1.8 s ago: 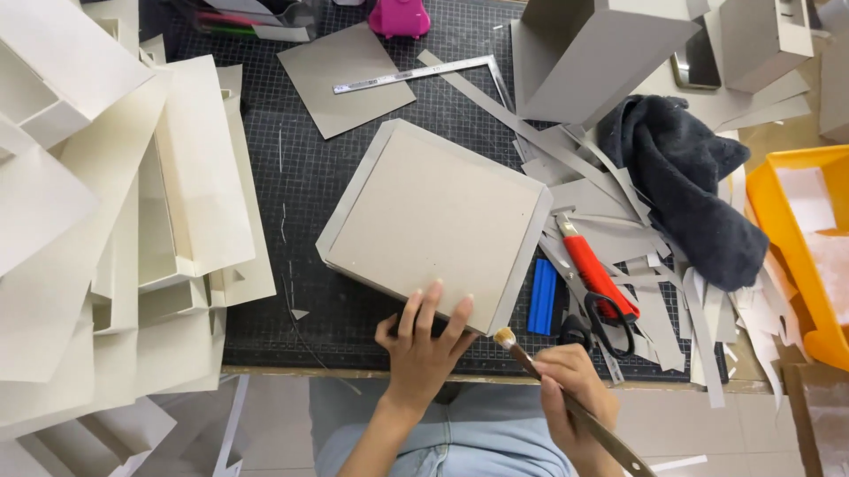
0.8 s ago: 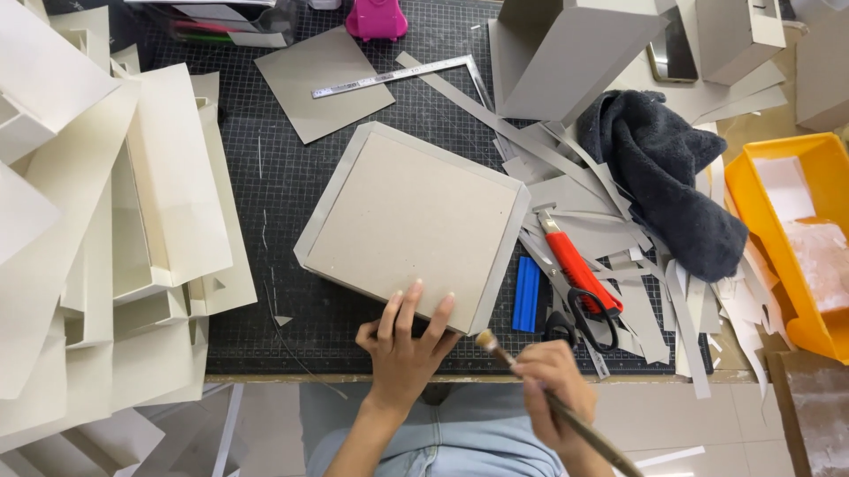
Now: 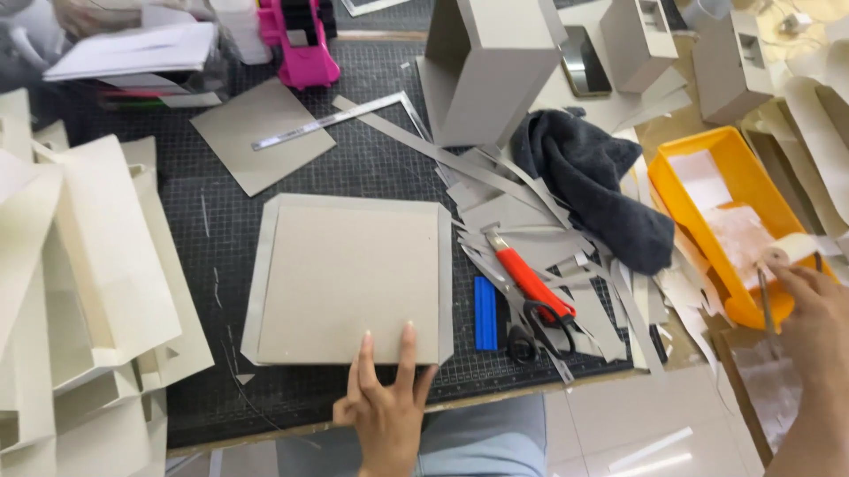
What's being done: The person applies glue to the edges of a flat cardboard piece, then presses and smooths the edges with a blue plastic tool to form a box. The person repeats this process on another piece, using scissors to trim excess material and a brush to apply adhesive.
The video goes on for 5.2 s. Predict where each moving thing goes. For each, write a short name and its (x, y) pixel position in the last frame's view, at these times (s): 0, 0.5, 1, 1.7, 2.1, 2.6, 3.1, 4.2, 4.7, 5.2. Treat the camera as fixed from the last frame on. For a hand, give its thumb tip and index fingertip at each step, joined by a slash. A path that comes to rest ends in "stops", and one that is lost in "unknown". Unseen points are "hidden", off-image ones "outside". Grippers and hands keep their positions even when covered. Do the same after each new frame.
grey paper-wrapped cardboard square: (350, 281) (355, 284) (354, 290) (344, 285) (349, 289) (353, 296) (357, 295) (359, 302) stops
blue plastic squeegee: (487, 313) (487, 305) (443, 209) (439, 338) (441, 306) (434, 196) (436, 201) (437, 219) (419, 240) (440, 246)
left hand: (441, 366)/(411, 329) (418, 213)/(415, 191) (415, 198)/(406, 213) (415, 200)/(408, 213) (417, 204)/(410, 214) (409, 208)/(389, 170) (398, 205)/(380, 165) (440, 249)/(402, 172) (409, 236)/(387, 164) (449, 229)/(394, 170)
right hand: (779, 315)/(761, 265) (474, 316)/(500, 281) (436, 224)/(444, 198) (436, 359)/(432, 313) (439, 340)/(440, 296) (428, 211)/(443, 177) (424, 193)/(423, 197) (442, 225)/(444, 194) (436, 253)/(435, 221) (447, 268)/(452, 236)

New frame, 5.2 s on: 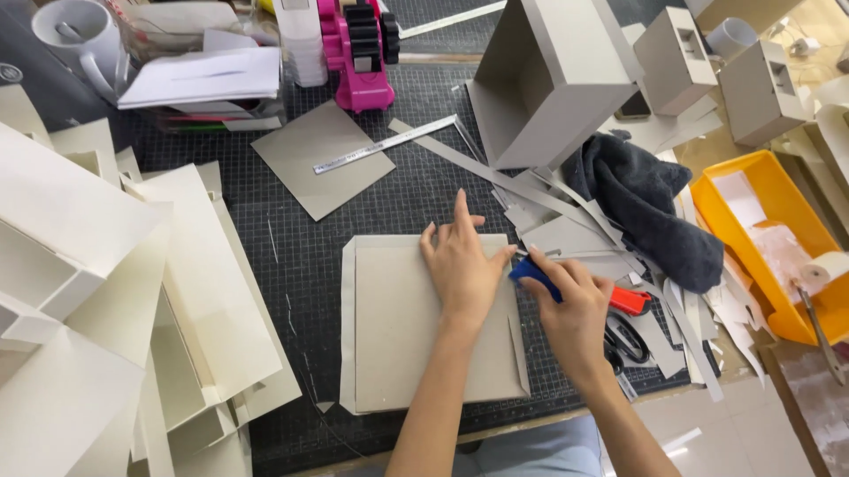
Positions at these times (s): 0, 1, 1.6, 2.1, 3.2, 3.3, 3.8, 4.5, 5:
blue plastic squeegee: (532, 274) (514, 371) (528, 369) (516, 343) (567, 328) (560, 349) (552, 351) (532, 247) (524, 196)
left hand: (514, 251)/(462, 194) (509, 245)/(465, 189) (504, 243)/(468, 190) (491, 241)/(465, 189) (471, 237)/(469, 196) (473, 239)/(474, 198) (474, 237)/(476, 202) (476, 243)/(500, 232) (510, 251)/(501, 232)
right hand: (518, 290)/(524, 260) (515, 374)/(517, 343) (532, 368)/(535, 348) (526, 341)/(520, 323) (551, 332)/(562, 311) (548, 354)/(558, 340) (535, 361)/(549, 329) (516, 256)/(545, 222) (505, 207)/(533, 175)

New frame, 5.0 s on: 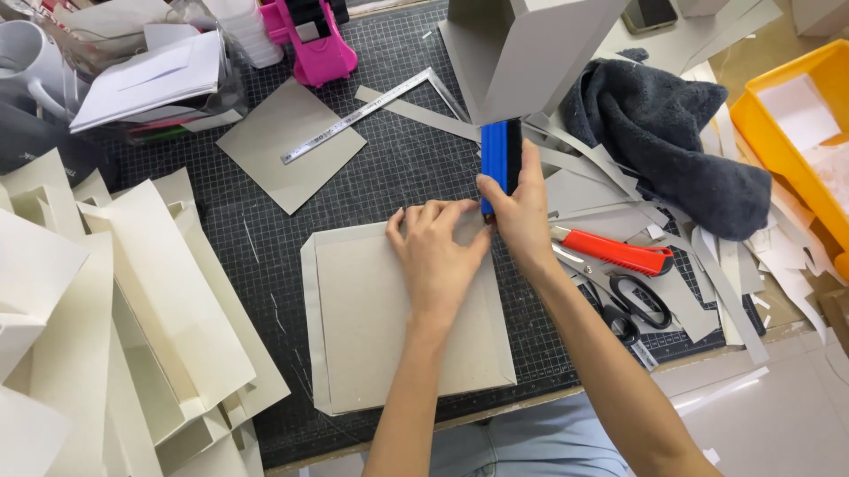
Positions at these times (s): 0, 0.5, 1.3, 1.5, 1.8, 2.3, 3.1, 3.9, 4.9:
blue plastic squeegee: (500, 162) (459, 159) (477, 145) (519, 163) (486, 198) (494, 191) (475, 198) (509, 334) (519, 368)
left hand: (489, 227)/(477, 208) (483, 228)/(452, 196) (484, 232)/(443, 199) (489, 232)/(444, 191) (491, 233)/(444, 194) (491, 233)/(443, 189) (484, 231)/(444, 175) (502, 223)/(457, 171) (482, 214)/(459, 174)
right hand: (480, 178)/(509, 135) (455, 185)/(447, 136) (481, 138)/(467, 134) (516, 157)/(493, 137) (489, 182)/(471, 183) (487, 185)/(464, 176) (482, 210)/(467, 187) (517, 349)/(508, 326) (527, 372)/(520, 352)

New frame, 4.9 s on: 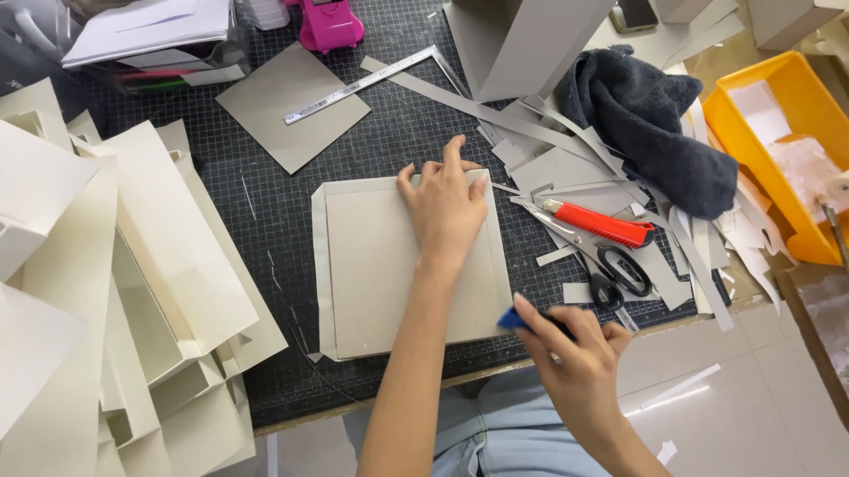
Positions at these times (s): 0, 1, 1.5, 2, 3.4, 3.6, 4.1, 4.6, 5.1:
blue plastic squeegee: (517, 319) (564, 271) (555, 339) (545, 345) (528, 341) (546, 330) (534, 309) (511, 210) (484, 133)
left hand: (482, 180)/(463, 139) (450, 177)/(454, 140) (455, 173)/(460, 144) (449, 180)/(457, 139) (447, 176)/(454, 137) (448, 178)/(453, 138) (449, 180)/(453, 136) (449, 185)/(455, 136) (452, 174)/(454, 133)
right hand: (524, 325)/(520, 303) (550, 282)/(558, 252) (576, 352)/(541, 349) (561, 342)/(526, 341) (547, 339)/(541, 330) (550, 321)/(551, 309) (530, 294)/(539, 289) (510, 203)/(522, 197) (478, 122)/(493, 111)

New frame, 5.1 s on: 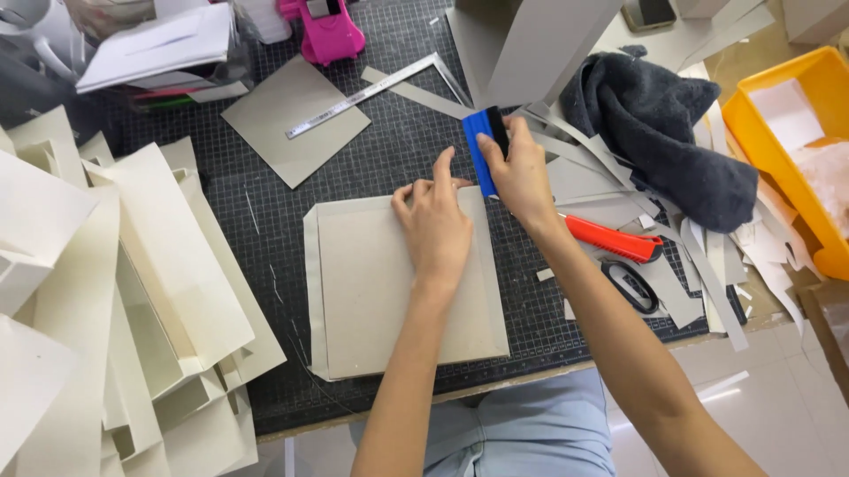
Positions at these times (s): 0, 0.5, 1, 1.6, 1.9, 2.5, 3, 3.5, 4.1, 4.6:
grey paper-wrapped cardboard square: (405, 282) (410, 294) (407, 289) (409, 287) (405, 286) (410, 287) (410, 288) (402, 285) (408, 283) (434, 331)
blue plastic squeegee: (486, 148) (449, 170) (397, 168) (476, 186) (439, 177) (481, 182) (480, 168) (496, 332) (497, 408) (414, 242)
left hand: (451, 192)/(452, 152) (418, 200)/(388, 161) (389, 199)/(336, 187) (394, 198)/(345, 185) (391, 196)/(342, 184) (398, 196)/(350, 181) (398, 194)/(348, 181) (398, 189)/(355, 171) (397, 186)/(359, 195) (553, 444)/(483, 349)
right hand: (479, 137)/(495, 126) (441, 161)/(430, 144) (391, 167)/(387, 157) (473, 191)/(469, 176) (437, 188)/(434, 174) (473, 160)/(462, 157) (483, 177)/(467, 140) (535, 323)/(470, 322) (484, 379)/(473, 388) (381, 208)/(426, 234)

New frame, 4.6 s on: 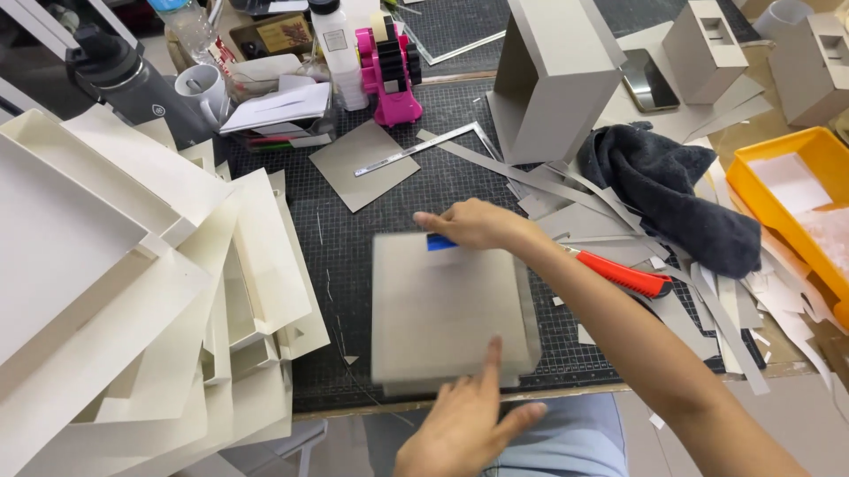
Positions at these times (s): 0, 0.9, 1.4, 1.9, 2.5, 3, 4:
grey paper-wrapped cardboard square: (451, 309) (438, 298) (434, 298) (436, 303) stops
blue plastic squeegee: (442, 241) (519, 302) (532, 349) (532, 326) (486, 208) (492, 215) (490, 206)
left hand: (541, 402)/(491, 334) (467, 215)/(459, 228) (468, 217)/(460, 231) (468, 219)/(460, 233) (472, 228)/(466, 235) (473, 219)/(466, 227) (495, 247)/(450, 198)
right hand: (419, 209)/(452, 239) (521, 306)/(507, 271) (534, 356)/(519, 314) (537, 340)/(528, 300) (483, 217)/(491, 183) (487, 195)/(474, 195) (494, 215)/(490, 190)

